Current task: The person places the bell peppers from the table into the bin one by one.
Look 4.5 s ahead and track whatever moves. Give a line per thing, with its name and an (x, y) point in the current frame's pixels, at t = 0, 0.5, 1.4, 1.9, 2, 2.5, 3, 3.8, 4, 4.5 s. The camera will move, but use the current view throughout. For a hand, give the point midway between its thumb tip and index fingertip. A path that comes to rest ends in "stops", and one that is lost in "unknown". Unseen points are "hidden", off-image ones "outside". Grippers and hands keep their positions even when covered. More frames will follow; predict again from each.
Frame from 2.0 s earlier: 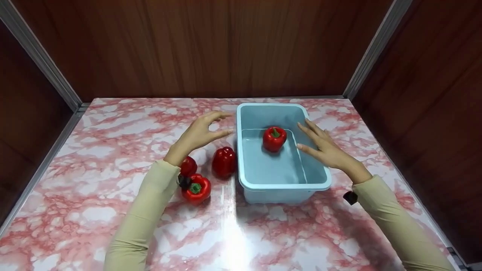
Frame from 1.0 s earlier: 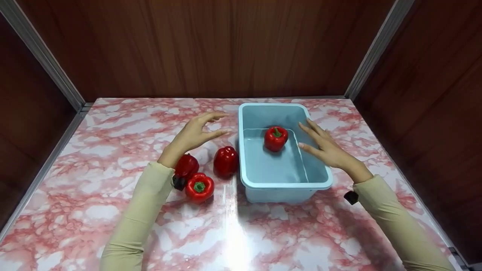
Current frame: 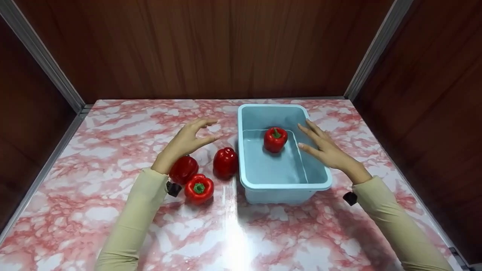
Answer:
left hand: (222, 127) (219, 130) (214, 135) (213, 137) (213, 137) (211, 139) (209, 141) (206, 145) (206, 147) (204, 150)

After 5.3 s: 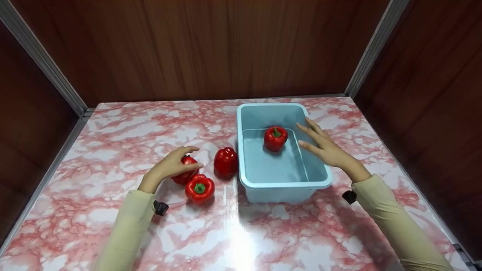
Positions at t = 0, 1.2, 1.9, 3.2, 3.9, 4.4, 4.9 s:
red bell pepper: (185, 171) (186, 169) (189, 163) (194, 155) (197, 152) (198, 151) (200, 149)
left hand: (204, 155) (202, 161) (204, 154) (209, 144) unknown

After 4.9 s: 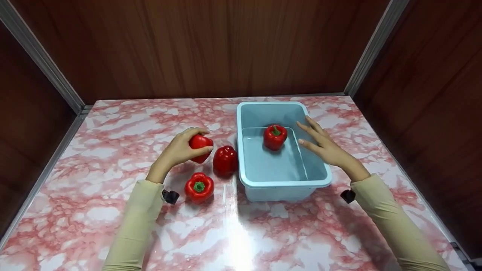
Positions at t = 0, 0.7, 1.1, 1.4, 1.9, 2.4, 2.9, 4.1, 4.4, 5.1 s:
red bell pepper: (200, 148) (201, 146) (202, 146) (204, 144) (205, 143) (206, 142) (208, 140) (209, 138) stops
left hand: (214, 138) (216, 136) (217, 135) (218, 134) (219, 133) (220, 132) (222, 130) (223, 127) stops

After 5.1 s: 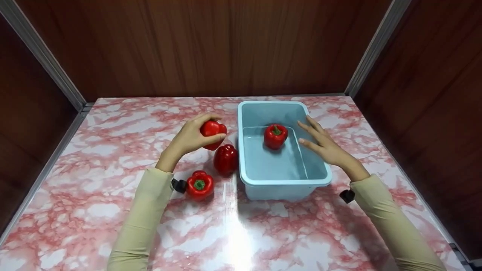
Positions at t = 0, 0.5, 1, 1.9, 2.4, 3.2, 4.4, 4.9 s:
red bell pepper: (212, 134) (214, 133) (216, 132) (218, 132) (220, 131) (225, 130) (233, 128) (234, 128)
left hand: (227, 124) (229, 123) (230, 122) (233, 122) (236, 122) (240, 121) (248, 120) (248, 120)

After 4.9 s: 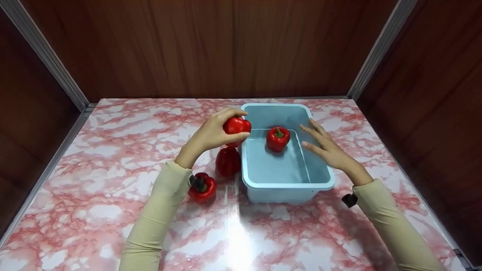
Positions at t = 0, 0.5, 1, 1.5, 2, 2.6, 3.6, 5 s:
red bell pepper: (236, 130) (239, 130) (240, 129) (242, 129) (246, 129) (251, 129) (259, 130) (260, 154)
left hand: (251, 122) (255, 122) (256, 122) (258, 122) (263, 122) (267, 123) (275, 124) (265, 125)

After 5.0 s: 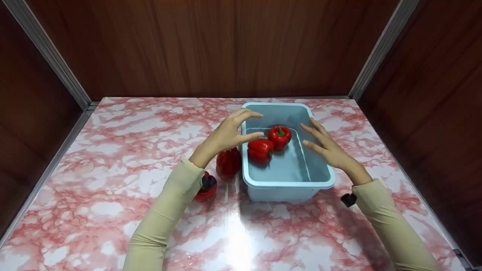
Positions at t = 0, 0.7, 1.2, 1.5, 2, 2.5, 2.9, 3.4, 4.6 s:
left hand: (266, 124) (260, 126) (256, 126) (255, 127) (252, 128) (248, 129) (245, 129) (243, 130) (240, 136)

